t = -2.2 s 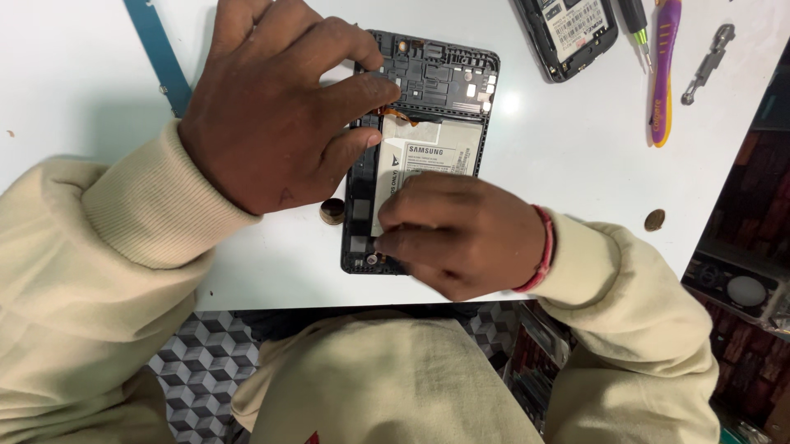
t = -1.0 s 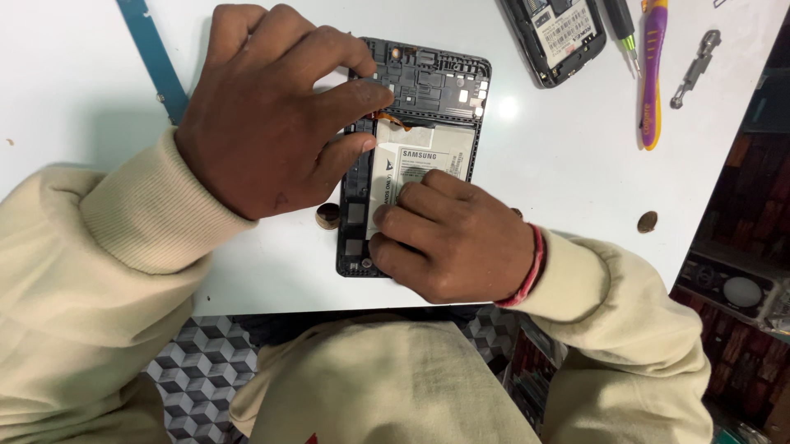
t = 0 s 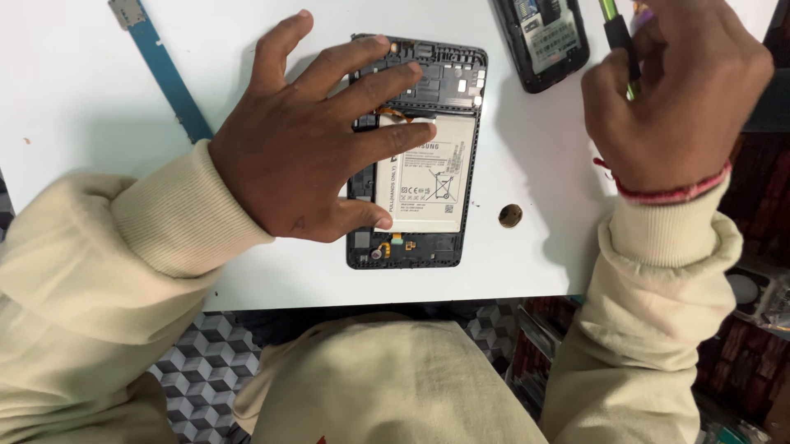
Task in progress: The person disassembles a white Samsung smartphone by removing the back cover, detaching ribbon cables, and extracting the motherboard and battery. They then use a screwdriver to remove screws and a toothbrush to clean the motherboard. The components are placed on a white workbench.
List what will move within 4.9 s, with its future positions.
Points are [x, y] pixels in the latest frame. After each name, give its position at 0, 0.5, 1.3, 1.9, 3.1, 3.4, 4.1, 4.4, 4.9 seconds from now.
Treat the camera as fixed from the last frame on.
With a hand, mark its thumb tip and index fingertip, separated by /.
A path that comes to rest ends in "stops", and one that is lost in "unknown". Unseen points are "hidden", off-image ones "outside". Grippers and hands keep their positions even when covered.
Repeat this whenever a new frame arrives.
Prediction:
green and black screwdriver: [617, 33] [486, 218] [423, 301] [402, 316] [401, 301] [404, 300] [404, 322] [403, 323] [421, 319]
left hand: [376, 223]/[422, 136] [377, 226]/[418, 138] [379, 228]/[421, 134] [382, 225]/[422, 134] [352, 264]/[376, 252] [349, 256]/[369, 250] [369, 247]/[354, 248] [379, 243]/[365, 238] [379, 238]/[382, 237]
right hand: [643, 75]/[632, 36] [492, 245]/[478, 198] [433, 304]/[444, 303] [406, 306]/[428, 316] [391, 299]/[433, 313] [386, 300]/[430, 311] [393, 323]/[433, 329] [390, 325]/[431, 329] [418, 318]/[441, 336]

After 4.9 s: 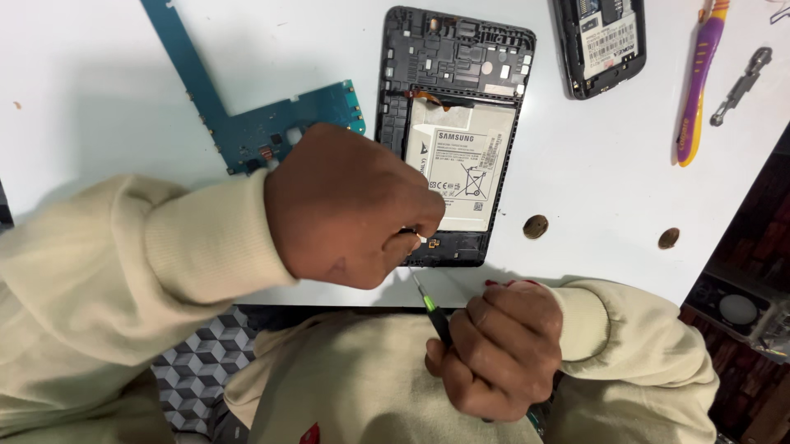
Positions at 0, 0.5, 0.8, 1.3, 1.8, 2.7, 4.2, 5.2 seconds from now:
green and black screwdriver: [444, 333] [446, 319] [447, 319] [459, 311] [507, 308] [468, 311] [461, 347] [459, 413]
left hand: [398, 236]/[402, 235] [396, 234]/[408, 230] [394, 237]/[408, 233] [393, 229]/[405, 229] [399, 230]/[414, 225] [391, 243]/[428, 217] [392, 249]/[423, 217] [399, 246]/[419, 216]
right hand: [434, 326]/[457, 345] [441, 300]/[457, 326] [448, 299]/[460, 327] [453, 289]/[470, 311] [487, 279]/[507, 297] [469, 285]/[489, 314] [432, 343]/[458, 361] [459, 434]/outside

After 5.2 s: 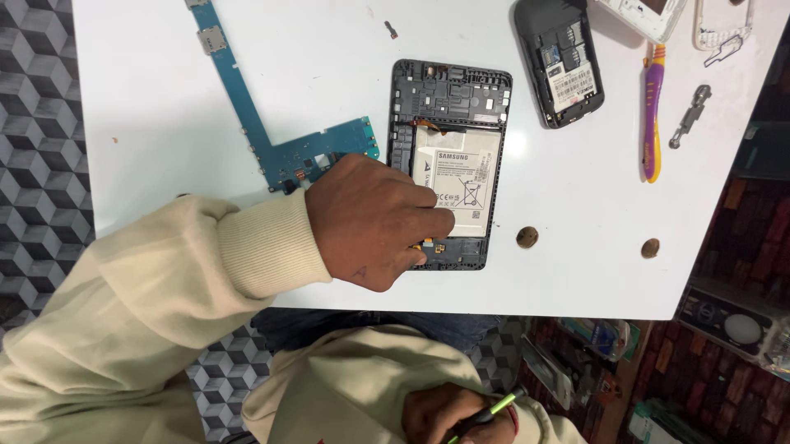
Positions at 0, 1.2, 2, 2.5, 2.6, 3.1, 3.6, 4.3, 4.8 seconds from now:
green and black screwdriver: [472, 422] [630, 374] [519, 184] [533, 177] [535, 167] [558, 164] [594, 108] [590, 111] [575, 122]
left hand: [409, 257]/[426, 230] [425, 152]/[432, 133] [421, 148]/[427, 130] [432, 141]/[436, 121] [438, 137]/[437, 104] [425, 140]/[420, 113] [392, 146]/[417, 125] stops
right hand: [472, 440]/outside [574, 381]/[558, 367] [478, 162]/[473, 150] [496, 157]/[496, 143] [497, 157]/[499, 141] [506, 152]/[532, 130] [548, 120]/[653, 64] [559, 124]/[635, 80] [581, 125]/[598, 100]

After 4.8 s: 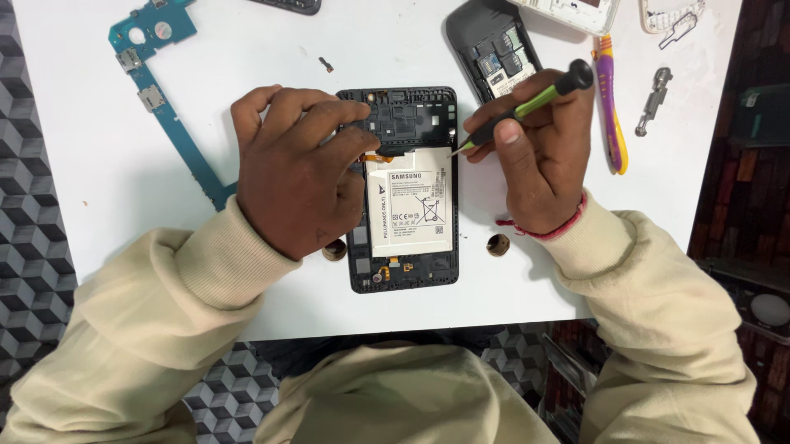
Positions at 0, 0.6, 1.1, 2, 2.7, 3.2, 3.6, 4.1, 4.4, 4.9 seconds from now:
Samsung tablet with exposed battery and cracked screen: [401, 190] [401, 190] [401, 190] [401, 190] [401, 190] [401, 190] [401, 190] [401, 190] [401, 195] [414, 219]
green and black screwdriver: [506, 120] [519, 99] [504, 120] [505, 118] [506, 114] [509, 113] [511, 106] [517, 107] [497, 116] [488, 125]
left hand: [344, 172]/[365, 146] [343, 172]/[365, 148] [343, 172]/[364, 148] [344, 175]/[365, 148] [345, 174]/[366, 147] [342, 175]/[366, 148] [343, 174]/[365, 149] [343, 176]/[365, 147] [342, 180]/[367, 149] [356, 194]/[379, 175]
right hand: [510, 122]/[525, 96] [520, 107]/[545, 73] [494, 130]/[522, 99] [493, 128]/[522, 100] [494, 125]/[524, 97] [496, 124]/[525, 94] [499, 120]/[527, 93] [504, 117]/[537, 87] [490, 126]/[526, 89] [485, 133]/[558, 93]

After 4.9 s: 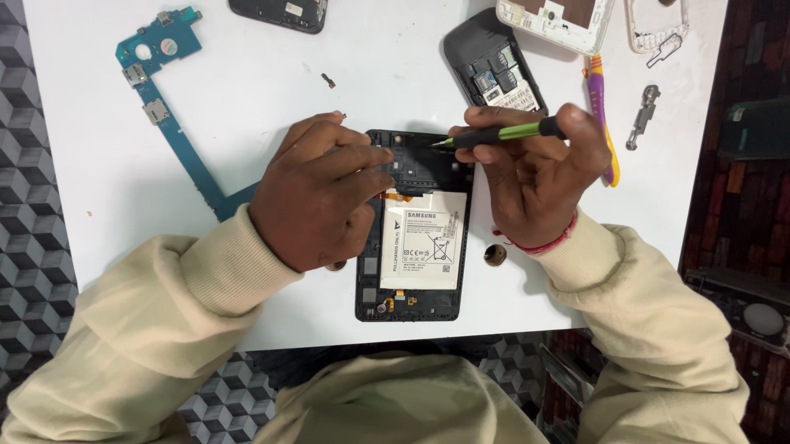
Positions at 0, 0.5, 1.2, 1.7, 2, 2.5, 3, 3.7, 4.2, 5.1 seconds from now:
Samsung tablet with exposed battery and cracked screen: [415, 226] [413, 226] [412, 227] [413, 226] [413, 227] [413, 228] [415, 224] [406, 203] [393, 260] [515, 93]
green and black screwdriver: [489, 136] [455, 140] [448, 142] [463, 142] [461, 142] [459, 142] [497, 119] [455, 106] stops
left hand: [360, 200]/[382, 182] [392, 188]/[378, 130] [403, 196]/[376, 129] [405, 195]/[372, 132] [407, 194]/[372, 133] [404, 194]/[372, 133] [403, 236]/[423, 174] [406, 221]/[392, 137] [379, 186]/[378, 128] [378, 167]/[362, 96]
right hand: [485, 143]/[556, 106] [453, 150]/[494, 123] [447, 149]/[480, 115] [456, 148]/[516, 132] [455, 146]/[516, 130] [453, 149]/[509, 120] [497, 121]/[549, 117] [408, 314]/[413, 262] [388, 374]/[357, 351] [614, 123]/[625, 102]

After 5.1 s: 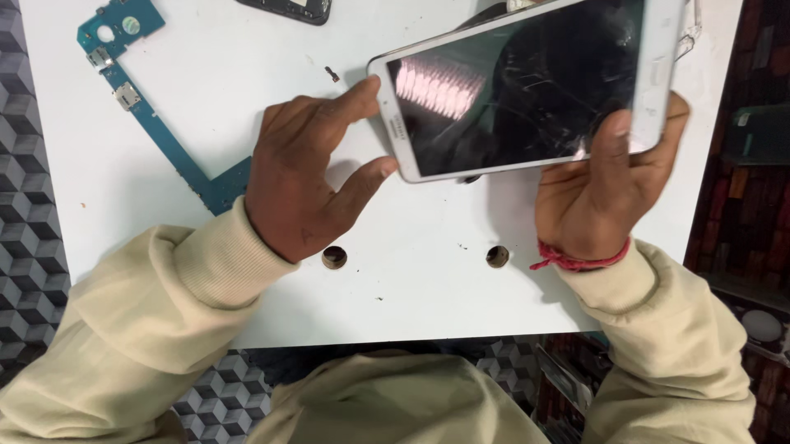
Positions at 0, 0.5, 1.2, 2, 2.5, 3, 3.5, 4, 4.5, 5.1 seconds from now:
Samsung tablet with exposed battery and cracked screen: [525, 86] [509, 89] [401, 127] [411, 82] [433, 112] [444, 110] [414, 224] [413, 225] [427, 244] [441, 214]
left hand: [381, 161]/[365, 86] [363, 142]/[304, 42] [270, 75]/[252, 41] [322, 122]/[315, 56] [327, 153]/[304, 28] [361, 172]/[290, 34] [391, 202]/[395, 138] [381, 192]/[415, 165] [363, 157]/[398, 127] [329, 105]/[318, 77]
right hand: [627, 119]/[640, 98] [611, 127]/[623, 78] [524, 171]/[544, 95] [501, 170]/[520, 100] [469, 203]/[461, 150] [467, 201]/[471, 148] [465, 188]/[479, 157] [435, 233]/[418, 205] [415, 302]/[403, 217] [406, 267]/[453, 172]

